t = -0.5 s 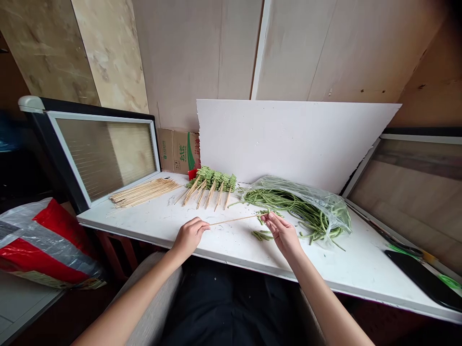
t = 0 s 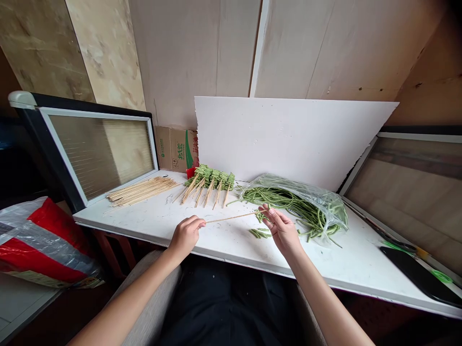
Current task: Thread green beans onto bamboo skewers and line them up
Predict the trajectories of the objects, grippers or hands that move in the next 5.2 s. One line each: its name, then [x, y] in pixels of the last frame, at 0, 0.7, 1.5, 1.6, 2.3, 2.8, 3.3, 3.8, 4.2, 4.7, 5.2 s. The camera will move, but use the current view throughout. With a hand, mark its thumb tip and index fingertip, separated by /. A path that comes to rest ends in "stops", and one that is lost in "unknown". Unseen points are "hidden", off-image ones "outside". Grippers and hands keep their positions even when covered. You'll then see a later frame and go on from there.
short green bean piece: [262, 212] [264, 212] [266, 211] [266, 211] [265, 212] [269, 209] [264, 211] [252, 218] [250, 219] [240, 212] [237, 218]
left hand: [193, 227]/[205, 227] [197, 226]/[205, 228] [194, 231]/[202, 233] [197, 226]/[203, 229] [191, 230]/[199, 232] [205, 225]/[204, 228] [189, 227]/[201, 228] [194, 236]/[207, 236] [200, 236]/[209, 240] [206, 228]/[208, 232] [201, 227]/[205, 230]
right hand: [270, 210]/[267, 208] [267, 212]/[264, 210] [267, 213]/[265, 210] [268, 211]/[266, 209] [265, 213]/[263, 211] [270, 208]/[269, 207] [265, 212]/[263, 210] [253, 219]/[252, 219] [251, 221]/[249, 223] [261, 215]/[258, 209] [267, 228]/[263, 229]

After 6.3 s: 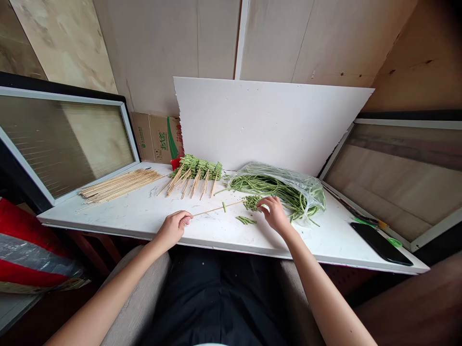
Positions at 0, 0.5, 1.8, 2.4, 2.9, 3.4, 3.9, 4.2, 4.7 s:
short green bean piece: hidden [255, 211] [253, 201] [251, 201] [250, 201] stops
left hand: [188, 217]/[192, 219] [188, 217]/[191, 220] [188, 215]/[192, 216] [188, 215]/[192, 216] [188, 215]/[192, 217] [186, 215]/[191, 217] [179, 216]/[188, 216] [177, 218]/[187, 217] [180, 215]/[189, 216]
right hand: [260, 206]/[256, 207] [258, 213]/[251, 215] [255, 199]/[252, 201] [254, 200]/[249, 200] [253, 200]/[247, 199] [252, 201]/[247, 199] [250, 203]/[247, 203] [248, 204]/[245, 205] [251, 199]/[248, 201]

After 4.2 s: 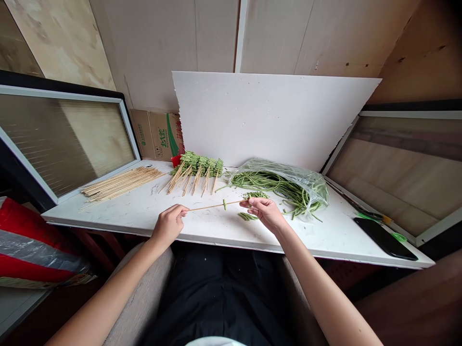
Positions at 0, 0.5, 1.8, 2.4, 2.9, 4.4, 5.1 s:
short green bean piece: [224, 205] [226, 201] [234, 205] [233, 204] [230, 206] [227, 203] [228, 203]
short green bean piece: [249, 200] [249, 196] [236, 205] [235, 204] [232, 205] stops
left hand: [178, 215]/[188, 214] [181, 213]/[191, 213] [187, 218]/[197, 219] [190, 219]/[197, 221] [192, 217]/[199, 220] [190, 213]/[195, 214] [192, 214]/[197, 216]
right hand: [250, 200]/[246, 201] [253, 196]/[249, 197] [237, 203]/[236, 209] [234, 206]/[236, 213] [233, 209]/[233, 211] [259, 194]/[253, 196] [259, 195]/[254, 194]

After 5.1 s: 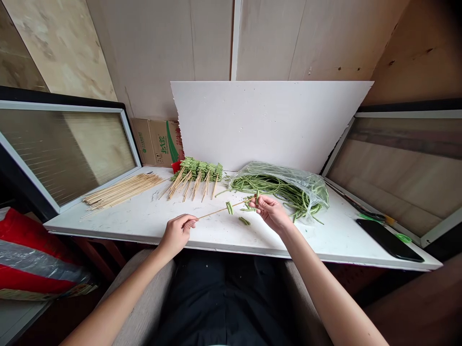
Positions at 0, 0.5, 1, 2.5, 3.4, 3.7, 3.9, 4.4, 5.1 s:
bamboo skewer: [222, 209] [221, 209] [220, 210] [219, 211] [218, 212] [218, 215] stops
short green bean piece: [228, 208] [227, 208] [226, 208] [223, 210] [223, 211] [222, 213] stops
short green bean piece: [231, 208] [229, 207] [229, 207] [226, 209] [225, 210] [225, 212] stops
short green bean piece: [257, 197] [255, 197] [255, 197] [250, 199] [248, 199] [247, 200] [246, 202] [244, 201] [239, 203]
left hand: [193, 220]/[197, 222] [190, 220]/[196, 221] [188, 221]/[196, 222] [180, 231]/[194, 228] [179, 227]/[192, 225] [183, 230]/[194, 231] [182, 231]/[195, 232] [183, 225]/[194, 223] [180, 229]/[191, 230]
right hand: [258, 198]/[254, 198] [257, 198]/[252, 198] [257, 199]/[252, 199] [251, 201]/[249, 202] [249, 202]/[247, 202] [248, 204]/[249, 206] [248, 206]/[249, 206] [246, 202]/[245, 204] [238, 209]/[239, 210]

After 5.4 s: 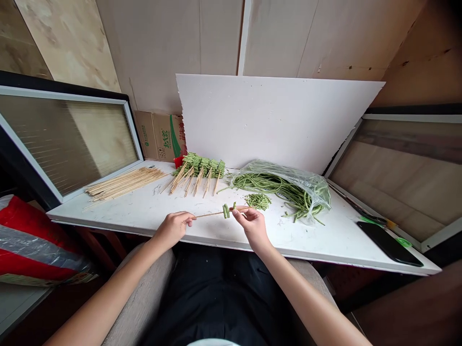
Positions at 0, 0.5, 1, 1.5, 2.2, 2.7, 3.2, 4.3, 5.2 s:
bamboo skewer: [219, 212] [219, 213] [221, 212] [220, 210] [213, 205] [215, 207] [214, 205] [218, 210] [219, 210]
short green bean piece: [224, 211] [225, 210] [228, 209] [227, 207] [218, 202] [218, 206] [217, 202] [221, 208] [222, 209]
short green bean piece: [227, 211] [227, 210] [230, 209] [230, 206] [221, 201] [220, 205] [220, 203] [224, 208] [224, 209]
short green bean piece: [234, 207] [230, 208] [232, 207] [233, 206] [223, 201] [223, 204] [223, 201] [227, 207] [227, 208]
short green bean piece: hidden hidden hidden hidden [246, 218] [247, 218] [248, 204] stops
right hand: [233, 211]/[234, 215] [231, 213]/[231, 212] [233, 212]/[233, 211] [229, 214]/[229, 213] [247, 209]/[246, 211] [248, 220]/[246, 218] [247, 207]/[247, 206] stops

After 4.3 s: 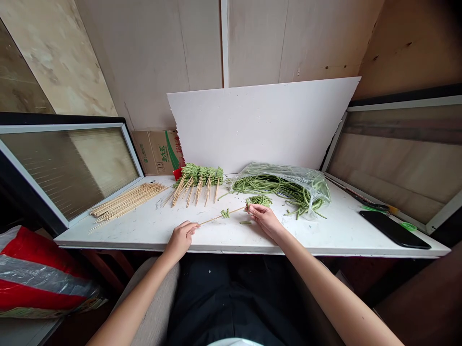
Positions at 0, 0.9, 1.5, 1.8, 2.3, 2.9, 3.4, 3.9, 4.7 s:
short green bean piece: [248, 207] [247, 207] [243, 205] [241, 204] [238, 203] [239, 204] [238, 206] [239, 206] [228, 213]
right hand: [250, 207]/[246, 207] [248, 208]/[246, 208] [244, 208]/[243, 207] [242, 209]/[243, 208] [240, 210]/[241, 205] [240, 208]/[241, 208] [239, 210]/[239, 209] [240, 209]/[240, 210] [229, 219]/[229, 216]

